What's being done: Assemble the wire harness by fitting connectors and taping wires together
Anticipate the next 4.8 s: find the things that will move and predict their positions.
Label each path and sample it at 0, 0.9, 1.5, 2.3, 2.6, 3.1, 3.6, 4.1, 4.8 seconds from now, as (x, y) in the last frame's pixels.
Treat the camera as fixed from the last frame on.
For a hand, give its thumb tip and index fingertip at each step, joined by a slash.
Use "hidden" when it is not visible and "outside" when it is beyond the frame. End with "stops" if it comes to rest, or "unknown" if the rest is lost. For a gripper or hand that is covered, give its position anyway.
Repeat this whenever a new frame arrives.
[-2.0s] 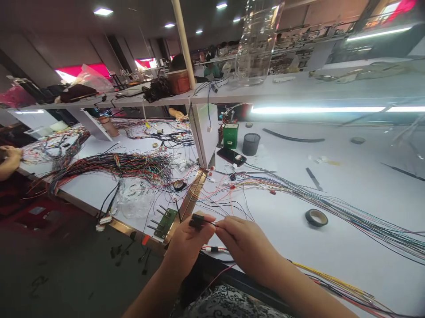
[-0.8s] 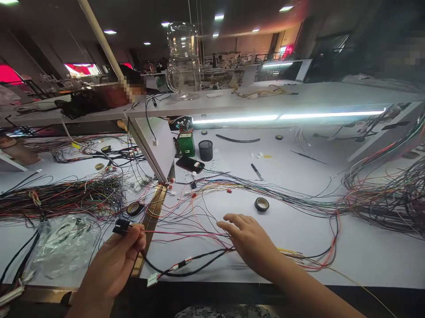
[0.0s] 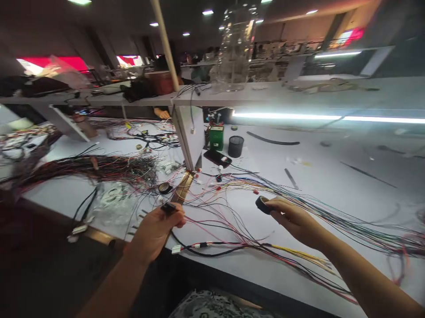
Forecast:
black electrical tape roll: (264, 205) (190, 212) (180, 236) (187, 235) (210, 212) (212, 224) (213, 208) (212, 235) (224, 212)
red, black and yellow wire harness with connectors: (247, 244) (228, 254) (220, 254) (209, 256) (226, 249) (223, 250) (229, 249) (223, 250) (238, 245)
left hand: (184, 214)/(180, 214) (188, 226)/(187, 221) (181, 218)/(180, 221) (185, 206)/(187, 206) (181, 221)/(182, 220) (180, 196)/(183, 199) (193, 204)/(199, 202) (200, 201)/(205, 197) (204, 208)/(210, 206)
right hand: (274, 213)/(263, 207) (196, 223)/(193, 227) (202, 228)/(188, 210) (205, 229)/(182, 226) (208, 215)/(205, 215) (212, 225)/(200, 225) (212, 212)/(209, 207) (220, 231)/(205, 226) (223, 219)/(220, 218)

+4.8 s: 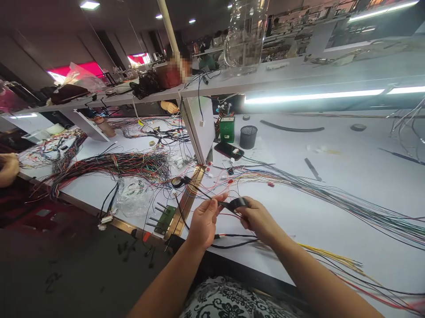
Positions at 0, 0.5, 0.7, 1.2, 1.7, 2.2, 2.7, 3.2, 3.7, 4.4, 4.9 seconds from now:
black electrical tape roll: (237, 205) (233, 227) (247, 212) (243, 214) (249, 223) (250, 231) (250, 218) (247, 223) (246, 227) stops
red, black and yellow wire harness with connectors: (252, 238) (243, 244) (254, 241) (261, 245) (253, 243) (261, 240) (254, 239) (254, 240) (267, 243) stops
left hand: (216, 201)/(222, 199) (217, 195)/(221, 195) (213, 198)/(219, 198) (232, 208)/(238, 204) (225, 205)/(230, 204) (232, 200)/(236, 203) (222, 209)/(227, 213) (236, 230)/(238, 227) (231, 238)/(233, 238) (231, 243)/(237, 237) (263, 296)/(255, 250)
right hand: (236, 212)/(233, 211) (239, 231)/(226, 225) (245, 215)/(239, 210) (244, 218)/(242, 213) (255, 225)/(244, 216) (258, 225)/(246, 211) (255, 222)/(247, 216) (254, 231)/(246, 214) (287, 253)/(282, 242) (288, 253)/(284, 247) (287, 253)/(284, 247)

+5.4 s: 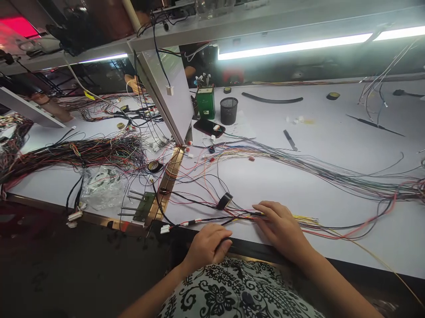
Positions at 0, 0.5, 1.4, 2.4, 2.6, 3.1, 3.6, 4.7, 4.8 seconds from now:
black electrical tape roll: (224, 201) (224, 205) hidden (286, 186) stops
red, black and yellow wire harness with connectors: (244, 214) (232, 218) (228, 220) (227, 222) (229, 223) (251, 220) (250, 221) (253, 224) (253, 224)
left hand: (231, 243)/(231, 233) (218, 205)/(218, 209) (222, 195)/(218, 198) (209, 232)/(208, 232) (220, 231)/(225, 225) (218, 216)/(218, 209) (164, 204)/(172, 202) (127, 258)/(138, 265) (128, 262)/(140, 265)
right hand: (258, 217)/(251, 207) (233, 206)/(219, 203) (223, 207)/(224, 212) (241, 223)/(229, 220) (249, 226)/(235, 220) (274, 228)/(261, 223) stops

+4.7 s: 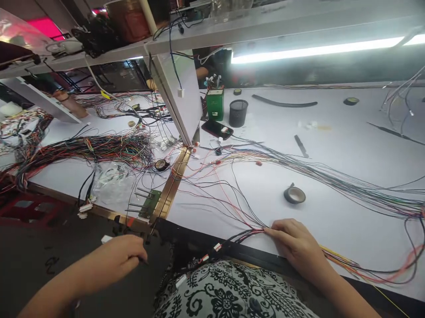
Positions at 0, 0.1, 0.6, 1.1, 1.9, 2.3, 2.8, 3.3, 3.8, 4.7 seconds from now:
red, black and yellow wire harness with connectors: (258, 231) (257, 231) (258, 231) (257, 232) (265, 221) (277, 225) (279, 228) (278, 228) (275, 229) (282, 227)
left hand: (132, 253)/(142, 260) (132, 256)/(143, 261) (253, 239)/(259, 223) (197, 190)/(192, 189) (245, 230)/(253, 213) (264, 237)/(260, 223) (263, 230)/(269, 230) (268, 235)/(273, 230) (266, 230)/(269, 228) (260, 223)/(266, 220)
right hand: (278, 236)/(265, 231) (277, 236)/(264, 231) (278, 237)/(263, 232) (277, 236)/(262, 232) (282, 246)/(268, 234) (352, 266)/(339, 249) (306, 235)/(299, 231) (292, 224)/(283, 219) (287, 220)/(287, 222) outside/(421, 150)

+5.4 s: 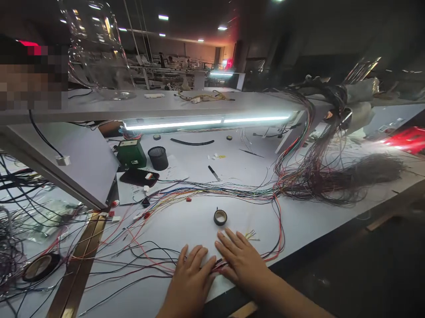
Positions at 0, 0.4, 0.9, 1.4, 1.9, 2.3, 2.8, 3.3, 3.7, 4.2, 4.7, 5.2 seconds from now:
black electrical tape roll: (220, 217) (220, 217) (215, 190) (230, 176) stops
red, black and yellow wire harness with connectors: (218, 265) (224, 270) (223, 270) (221, 271) (204, 286) stops
multicolored wire bundle with small connectors: (203, 190) (203, 190) (203, 190) (199, 193) (196, 207) (197, 206) (192, 208) (194, 215) (197, 213) (195, 213) (196, 215) (197, 219)
left hand: (210, 274)/(218, 259) (220, 300)/(221, 259) (223, 302)/(221, 261) (218, 296)/(219, 262) (170, 220)/(167, 205) (166, 233)/(166, 215) (156, 229)/(161, 223) (156, 226)/(157, 216) (150, 220)/(151, 211) (145, 203)/(148, 198) (148, 222)/(155, 212) (136, 221)/(138, 210)
right hand: (221, 276)/(212, 247) (230, 225)/(225, 217) (214, 194)/(208, 186) (195, 203)/(192, 192) (200, 230)/(192, 222) (192, 230)/(187, 214) (198, 215)/(197, 201) (202, 217)/(198, 214) (203, 215)/(198, 213) (203, 214)/(199, 214) (202, 214)/(198, 216) (201, 217)/(199, 217)

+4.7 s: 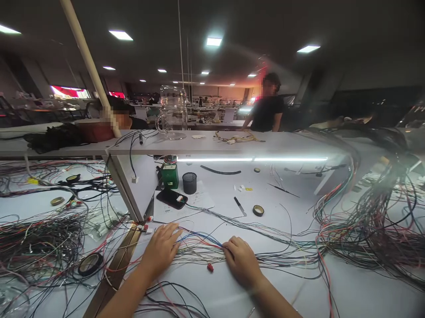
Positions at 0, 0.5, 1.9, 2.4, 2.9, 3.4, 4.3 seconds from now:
multicolored wire bundle with small connectors: (220, 248) (221, 253) (221, 252) (219, 252) (202, 245) (200, 241) (200, 246)
left hand: (176, 243)/(182, 234) (165, 239)/(168, 228) (185, 237)/(189, 236) (170, 243)/(174, 234) (175, 259)/(170, 228) (171, 245)/(169, 226) (168, 247)/(165, 233)
right hand: (227, 249)/(223, 250) (226, 252)/(223, 251) (227, 251)/(224, 251) (227, 252)/(224, 250) (204, 253)/(201, 237) (207, 247)/(203, 241) (209, 249)/(203, 247)

